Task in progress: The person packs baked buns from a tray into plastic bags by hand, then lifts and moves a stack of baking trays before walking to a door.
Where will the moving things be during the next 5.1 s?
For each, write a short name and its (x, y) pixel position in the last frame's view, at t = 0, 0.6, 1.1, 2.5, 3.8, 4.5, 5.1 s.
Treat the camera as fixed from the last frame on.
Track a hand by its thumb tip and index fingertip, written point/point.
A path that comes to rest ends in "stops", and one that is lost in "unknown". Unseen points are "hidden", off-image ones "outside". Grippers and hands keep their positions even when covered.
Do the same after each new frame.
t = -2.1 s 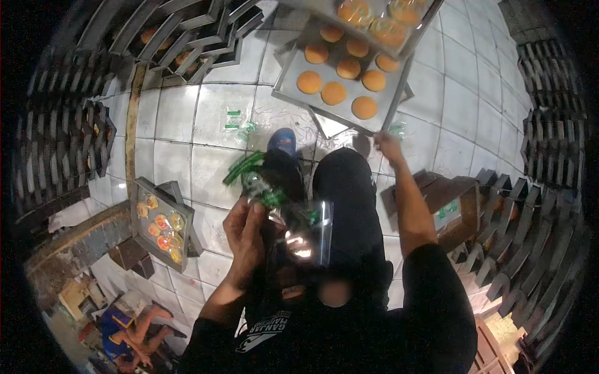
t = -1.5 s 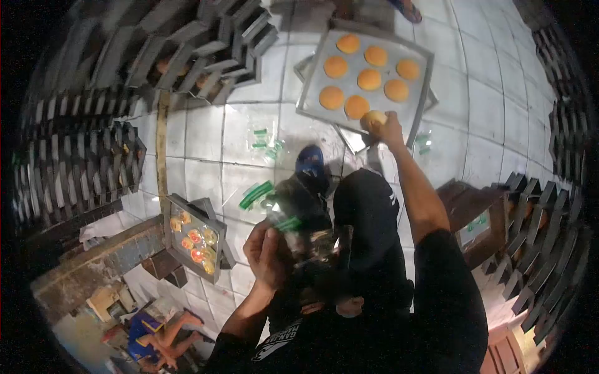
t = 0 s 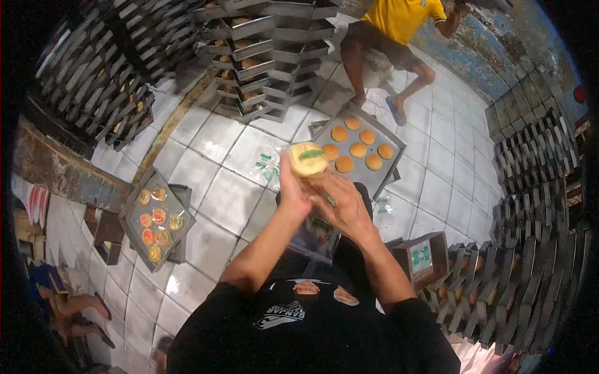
round golden bun: (308, 159) (299, 198) (314, 200) (366, 183) stops
clear plastic bag with green print: (310, 161) (301, 201) (314, 199) (366, 183) stops
clear plastic bag with green print: hidden hidden hidden (331, 234) (328, 214) (318, 173) (329, 187)
left hand: (290, 152)/(316, 150) (280, 171)/(294, 166) (295, 157)/(300, 166) (322, 230)/(324, 220) (311, 226)/(309, 242) (312, 185)/(313, 192) (323, 195)/(322, 202)
right hand: (318, 195)/(316, 182) (318, 207)/(318, 195) (339, 162)/(336, 175) (354, 234)/(357, 225) (352, 227)/(351, 227) (420, 233)/(419, 233) (416, 244)/(419, 250)

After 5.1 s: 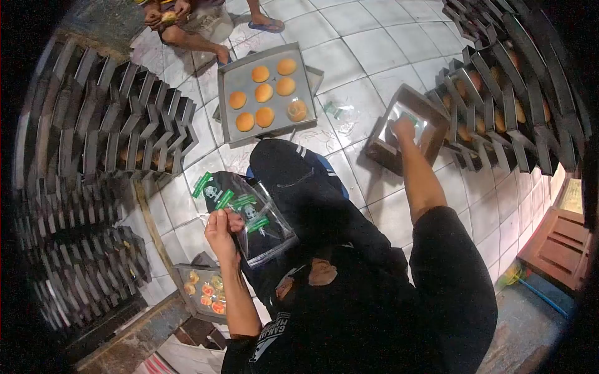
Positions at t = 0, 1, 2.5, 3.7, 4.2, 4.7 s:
round golden bun: (265, 117) (265, 117) (265, 117) (247, 106) (226, 197) (199, 190)
clear plastic bag with green print: (219, 196) (219, 194) (250, 198) (213, 181) (229, 159) (218, 173)
bunch of clear plastic bags with green print: (402, 126) (401, 128) (228, 36) hidden hidden hidden
left hand: (220, 210)/(228, 211) (220, 206)/(229, 206) (200, 214)/(211, 212) (178, 200)/(187, 196) (188, 203)/(201, 192) (175, 215)/(180, 194)
right hand: (389, 121)/(399, 121) (406, 113)/(407, 110) (230, 34)/(236, 35) (236, 102)/(233, 100) (214, 229)/(188, 222) (204, 231)/(180, 223)

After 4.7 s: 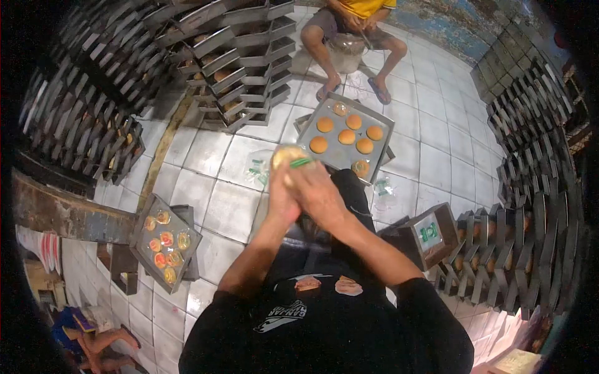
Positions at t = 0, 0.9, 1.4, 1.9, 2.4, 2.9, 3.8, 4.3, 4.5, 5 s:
round golden bun: (291, 161) (300, 185) (298, 170) (307, 195) (344, 159) stops
round golden bun: (318, 145) (318, 145) (318, 145) (318, 145) (318, 145) (318, 145) (318, 145) (317, 145) (315, 146) (338, 131)
clear plastic bag with green print: (293, 163) (303, 185) (301, 167) (308, 196) (344, 160) (340, 158) stops
clear plastic bag with green print: (307, 238) (307, 238) (307, 238) (307, 238) (307, 224) (321, 211) (307, 196) (266, 200) (260, 205) (287, 164)
left hand: (282, 160)/(297, 151) (264, 164)/(283, 160) (259, 165)/(266, 170) (274, 191)/(278, 197) (302, 207)/(294, 192) (304, 223)/(306, 223) (293, 172)/(298, 176) (281, 159)/(284, 165) (279, 166)/(278, 167) (279, 149)/(286, 154)
right hand: (302, 192)/(293, 169) (303, 169)/(305, 165) (315, 153)/(318, 169) (322, 198)/(313, 201) (351, 171)/(358, 157) (338, 220)/(342, 205) (365, 160)/(359, 163) (321, 136)/(325, 138) (312, 142)/(321, 139) (340, 126)/(338, 121)

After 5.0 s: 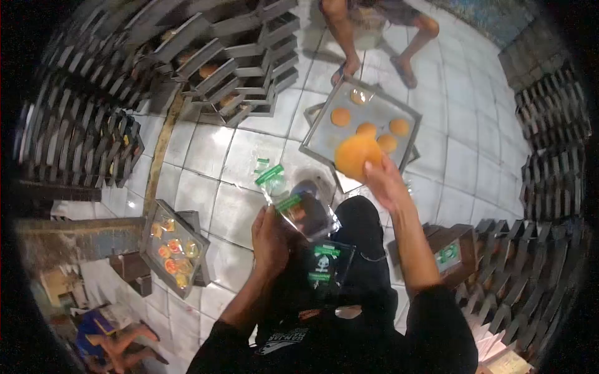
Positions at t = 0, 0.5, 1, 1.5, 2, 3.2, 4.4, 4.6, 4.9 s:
round golden bun: (358, 157) (325, 249) (293, 220) (286, 203) (296, 207) (304, 229) (315, 220) (333, 220) (334, 147)
clear plastic bag with green print: (292, 199) (314, 206) (295, 213) (287, 211) (299, 208) (305, 227) (315, 219) (334, 220) (334, 147)
left hand: (276, 205)/(287, 207) (291, 240)/(314, 237) (266, 248)/(275, 224) (226, 234)/(271, 217) (238, 241)/(279, 221) (252, 255)/(282, 245) (269, 254)/(275, 258) (281, 248)/(286, 252) (305, 265)/(295, 247)
right hand: (363, 165)/(359, 147) (331, 288)/(323, 286) (304, 276)/(290, 262) (297, 310)/(299, 304) (288, 307)/(290, 304) (299, 301)/(303, 295) (323, 264)/(327, 271) (322, 265)/(322, 251) (341, 193)/(352, 169)

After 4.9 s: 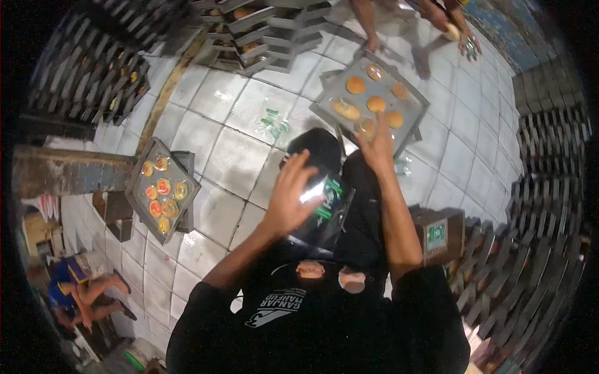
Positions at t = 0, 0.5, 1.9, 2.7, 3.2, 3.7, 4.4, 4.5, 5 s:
round golden bun: (394, 119) (394, 119) (396, 110) (309, 169) (315, 142) (298, 138) (318, 172) (320, 178) (316, 156)
clear plastic bag with green print: (323, 210) (354, 223) (310, 131) (298, 140) (315, 141) (298, 145) (318, 169) (320, 174) (316, 146)
left hand: (318, 191)/(312, 171) (337, 219)/(338, 226) (312, 134)/(315, 141) (298, 155)/(320, 151) (286, 138)/(319, 128) (266, 133)/(296, 126) (295, 152)/(311, 150) (298, 150)/(309, 153) (274, 151)/(279, 156)
right hand: (359, 134)/(372, 115) (398, 213)/(394, 214) (409, 110)/(401, 105) (318, 210)/(317, 186) (326, 197)/(324, 181) (296, 216)/(307, 216) (333, 168)/(338, 164) (331, 167)/(336, 166) (349, 149)/(349, 171)

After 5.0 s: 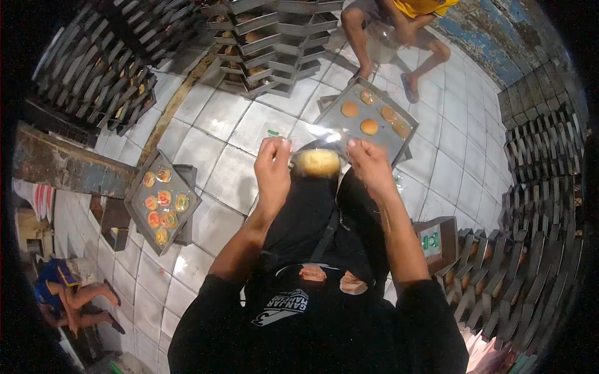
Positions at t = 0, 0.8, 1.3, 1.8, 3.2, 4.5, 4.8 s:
round golden bun: (318, 163) (378, 146) (388, 140) stops
clear plastic bag with green print: (318, 154) (378, 146) (388, 140) stops
clear plastic bag with green print: hidden hidden hidden hidden (434, 240) (383, 207) (355, 180)
left hand: (288, 147)/(291, 153) (336, 163)/(333, 151) (340, 168)/(340, 162) (340, 169)/(337, 163) (337, 167)/(337, 163) (310, 216)/(299, 201) (345, 163)/(344, 170)
right hand: (350, 146)/(350, 164) (393, 162)/(404, 154) (425, 230)/(429, 225) (418, 246)/(436, 238) (441, 244)/(444, 240) (390, 214)/(382, 213) (373, 174)/(370, 181)

